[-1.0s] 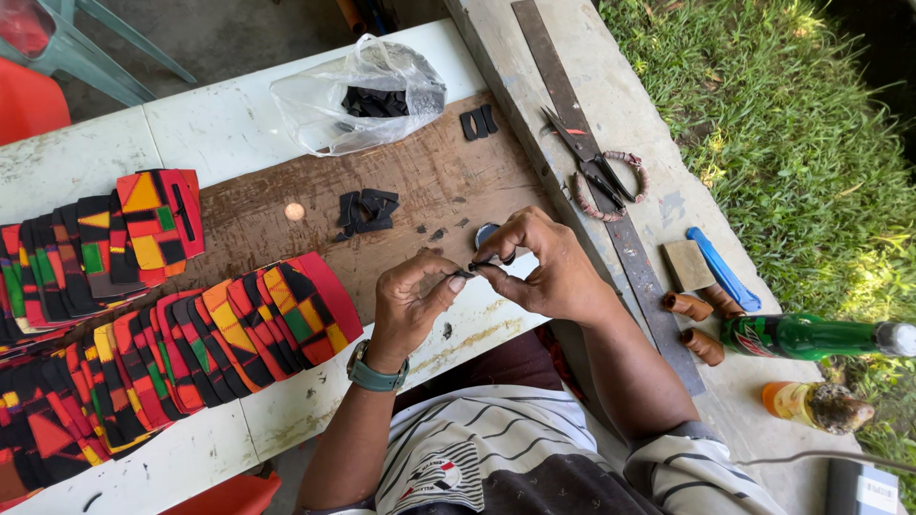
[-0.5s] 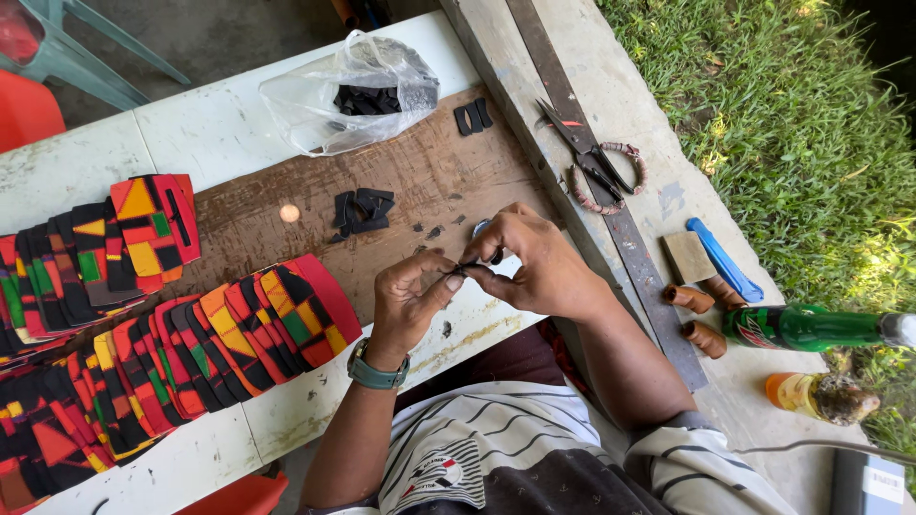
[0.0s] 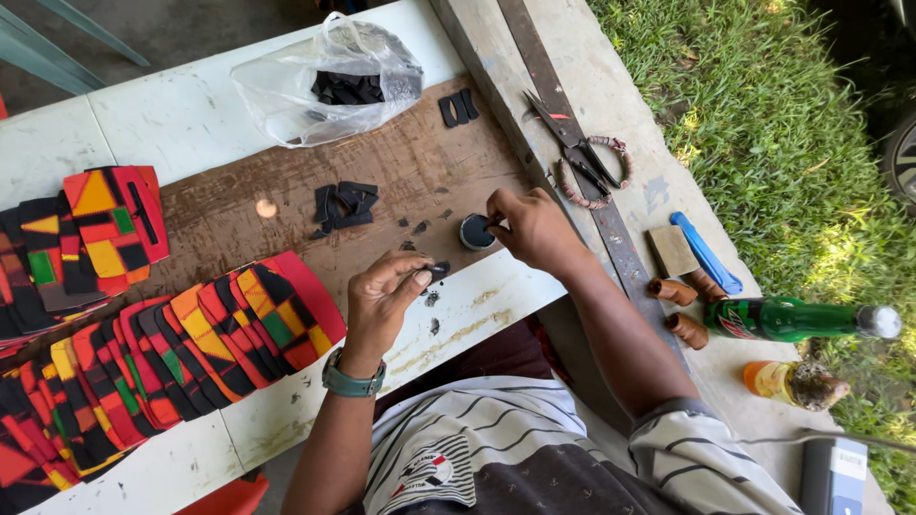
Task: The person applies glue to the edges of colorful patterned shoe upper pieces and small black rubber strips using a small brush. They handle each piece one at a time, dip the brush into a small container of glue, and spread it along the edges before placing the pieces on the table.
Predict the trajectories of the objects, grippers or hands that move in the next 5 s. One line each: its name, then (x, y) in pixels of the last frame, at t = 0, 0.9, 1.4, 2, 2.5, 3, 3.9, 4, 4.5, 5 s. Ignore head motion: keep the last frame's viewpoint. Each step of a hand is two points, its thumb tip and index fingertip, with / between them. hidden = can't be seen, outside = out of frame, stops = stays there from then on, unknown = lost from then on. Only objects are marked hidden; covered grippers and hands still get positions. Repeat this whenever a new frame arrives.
small black rubber strip: (437, 269) (418, 253) (432, 242) (440, 253) (440, 261) (435, 254) (438, 119) stops
small glue brush: (492, 222) (477, 213) (473, 266) (479, 255) (482, 228) (474, 263) (546, 240) (551, 228) (557, 225) (532, 237)
left hand: (427, 275)/(428, 266) (403, 261)/(398, 229) (423, 260)/(418, 214) (440, 281)/(435, 235) (439, 286)/(437, 239) (436, 280)/(432, 232) (479, 99)/(474, 72) (481, 87)/(476, 59) (472, 81)/(459, 57) (441, 327)/(433, 309)
right hand: (490, 232)/(497, 215) (474, 223)/(497, 204) (470, 277)/(512, 253) (470, 264)/(510, 247) (474, 230)/(514, 221) (464, 271)/(500, 255) (553, 244)/(553, 229) (556, 235)/(557, 222) (561, 221)/(560, 209) (539, 227)/(544, 229)

